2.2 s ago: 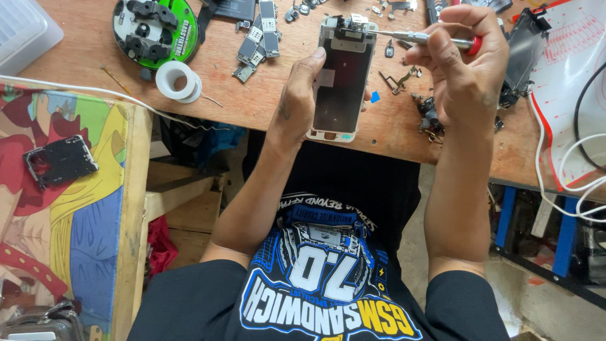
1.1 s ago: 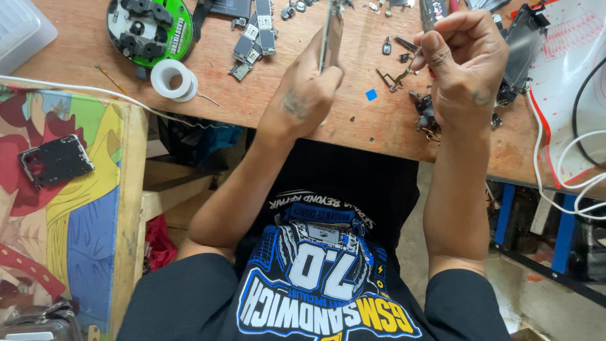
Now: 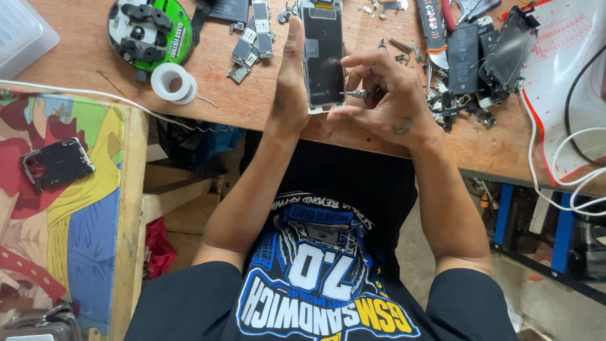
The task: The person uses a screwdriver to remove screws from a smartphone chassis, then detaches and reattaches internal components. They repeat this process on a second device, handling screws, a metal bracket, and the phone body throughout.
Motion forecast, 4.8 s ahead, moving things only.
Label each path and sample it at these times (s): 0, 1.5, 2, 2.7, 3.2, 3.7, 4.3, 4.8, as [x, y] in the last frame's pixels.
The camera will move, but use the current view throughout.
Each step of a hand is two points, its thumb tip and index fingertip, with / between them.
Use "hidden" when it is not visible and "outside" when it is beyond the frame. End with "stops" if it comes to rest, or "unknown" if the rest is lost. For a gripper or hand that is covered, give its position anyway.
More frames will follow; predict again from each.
white phone screen assembly: [323, 55] [343, 48] [341, 54] [329, 52] [327, 44] [288, 47] [241, 49] [250, 47]
silver screwdriver with red cap: [365, 94] [375, 75] [372, 90] [381, 78] [391, 86] [424, 70] [365, 17] [348, 4]
thin metal shield plate: [324, 59] [346, 49] [348, 49] [357, 49] [359, 47] [401, 54] [385, 79] [385, 79]
left hand: [290, 31]/[343, 45] [347, 64]/[333, 6] [349, 66]/[338, 6] [333, 56]/[325, 5] [332, 50]/[318, 4] [256, 43]/[299, 11] [206, 59]/[236, 16] [215, 54]/[255, 17]
right hand: [331, 120]/[347, 63] [338, 107]/[351, 62] [344, 100]/[350, 66] [372, 75]/[368, 49] [377, 70]/[397, 51] [422, 71]/[430, 45] [355, 25]/[354, 21] [354, 14]/[359, 15]

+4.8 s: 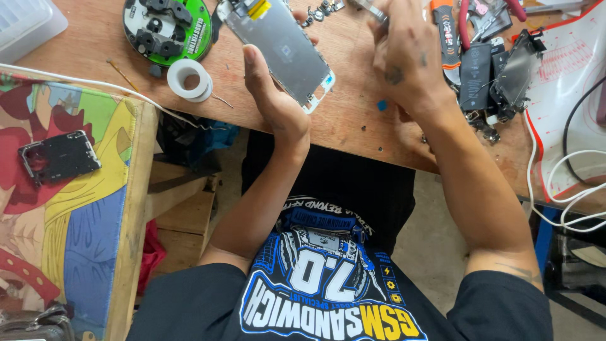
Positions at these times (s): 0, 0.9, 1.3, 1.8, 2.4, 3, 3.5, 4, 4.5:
white phone screen assembly: [279, 49] [335, 65] [358, 79] [363, 87] [361, 85] [358, 96] [315, 65] [272, 54] [276, 60]
silver screwdriver with red cap: [375, 12] [413, 21] [433, 26] [433, 18] [428, 19] [412, 31] [422, 24] [355, 82] [371, 61]
left hand: [245, 54]/[286, 19] [301, 49]/[355, 47] [338, 59]/[378, 61] [343, 62]/[382, 69] [342, 65]/[376, 68] [355, 53]/[375, 71] [264, 25]/[314, 19] [196, 0]/[246, 2] [204, 13]/[259, 2]
right hand: [381, 23]/[386, 25] [390, 1]/[410, 33] [381, 41]/[400, 24] [406, 19]/[403, 39] [401, 25]/[397, 37] [385, 41]/[378, 41] [392, 21]/[386, 28] [338, 94]/[333, 77] [373, 73]/[375, 70]

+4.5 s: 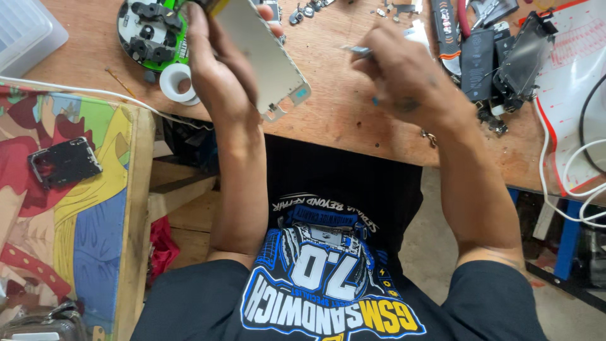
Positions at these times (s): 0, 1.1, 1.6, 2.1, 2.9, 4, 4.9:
white phone screen assembly: [260, 55] [336, 63] [283, 100] [308, 91] [281, 66] [323, 72] [345, 91]
silver screwdriver with red cap: [362, 51] [509, 74] [413, 74] [380, 101] [393, 101] hidden [399, 16]
left hand: [185, 12]/outside [309, 17]/[348, 27] [223, 49]/[295, 31] [243, 48]/[310, 27] [214, 24]/[267, 19] [292, 37]/[331, 41] [304, 46]/[365, 55]
right hand: [365, 64]/[367, 61] [493, 74]/[489, 69] [377, 81]/[361, 68] [328, 110]/[331, 97] [366, 106]/[364, 96] outside [362, 25]/[364, 25]

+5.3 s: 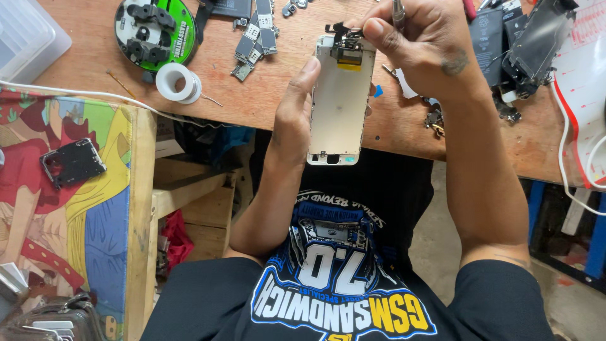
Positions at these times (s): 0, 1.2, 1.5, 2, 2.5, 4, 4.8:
white phone screen assembly: [340, 100] [337, 102] [344, 108] [342, 108] [338, 85] [344, 109] [340, 111]
silver screwdriver with red cap: [399, 15] [397, 33] [404, 25] [410, 20] [393, 28] [403, 21] [395, 24]
left hand: [307, 65]/[359, 65] [316, 73]/[364, 75] [321, 72]/[370, 77] [317, 71]/[369, 76] [305, 67]/[345, 49] [318, 75]/[356, 52] [319, 71]/[352, 36]
right hand: [371, 28]/[363, 37] [360, 73]/[366, 39] [375, 41]/[375, 40] [374, 42]/[377, 33] [357, 42]/[355, 34] [377, 38]/[371, 43] [362, 37]/[361, 41]

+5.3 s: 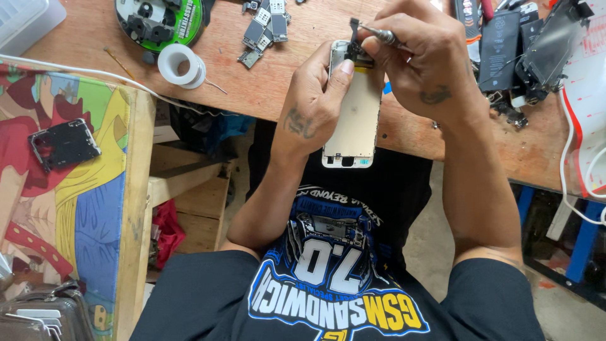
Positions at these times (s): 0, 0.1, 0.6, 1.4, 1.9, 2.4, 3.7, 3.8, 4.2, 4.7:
white phone screen assembly: [356, 106] [357, 107] [355, 110] [349, 104] [351, 105] [353, 110] [348, 121] [348, 121] [353, 118] [350, 122]
silver screwdriver with red cap: [386, 36] [380, 48] [384, 38] [410, 23] [427, 68] [423, 68] [396, 62] [396, 62] [396, 61] [400, 63]
left hand: [351, 61]/[361, 65] [349, 63]/[361, 61] [350, 65]/[365, 58] [342, 62]/[357, 35] [341, 66]/[354, 42] [347, 71]/[361, 44] [352, 84]/[372, 63] [351, 83]/[372, 63] [351, 81]/[369, 60] [357, 84]/[378, 65]
right hand: [368, 42]/[367, 33] [362, 54]/[365, 39] [369, 42]/[369, 42] [407, 36]/[410, 24] [404, 76]/[410, 51] [411, 82]/[407, 55] [426, 63]/[405, 54] [423, 61]/[405, 54] [431, 65]/[412, 60] [426, 69]/[408, 54]

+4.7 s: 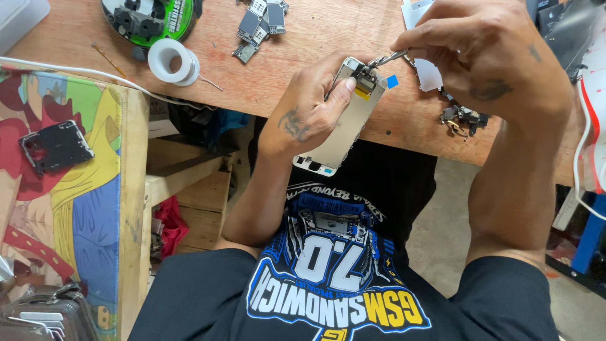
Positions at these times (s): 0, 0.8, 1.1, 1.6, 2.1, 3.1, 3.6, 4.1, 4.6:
silver screwdriver with red cap: [398, 54] [397, 54] [398, 57] [399, 56] [398, 60] [397, 45] [401, 66] [399, 60] [382, 53]
left hand: [352, 78]/[374, 57] [352, 79]/[372, 60] [353, 84]/[372, 64] [354, 83]/[372, 66] [355, 84]/[379, 67] [349, 77]/[369, 59] [351, 68]/[358, 72] [347, 68]/[361, 63] [344, 63]/[354, 66]
right hand: [425, 60]/[406, 44] [420, 55]/[404, 43] [419, 56]/[404, 44] [416, 56]/[405, 48] [415, 65]/[400, 50] [373, 50]/[381, 45] [364, 54]/[373, 42] [378, 48]/[381, 40] [377, 51]/[370, 45]

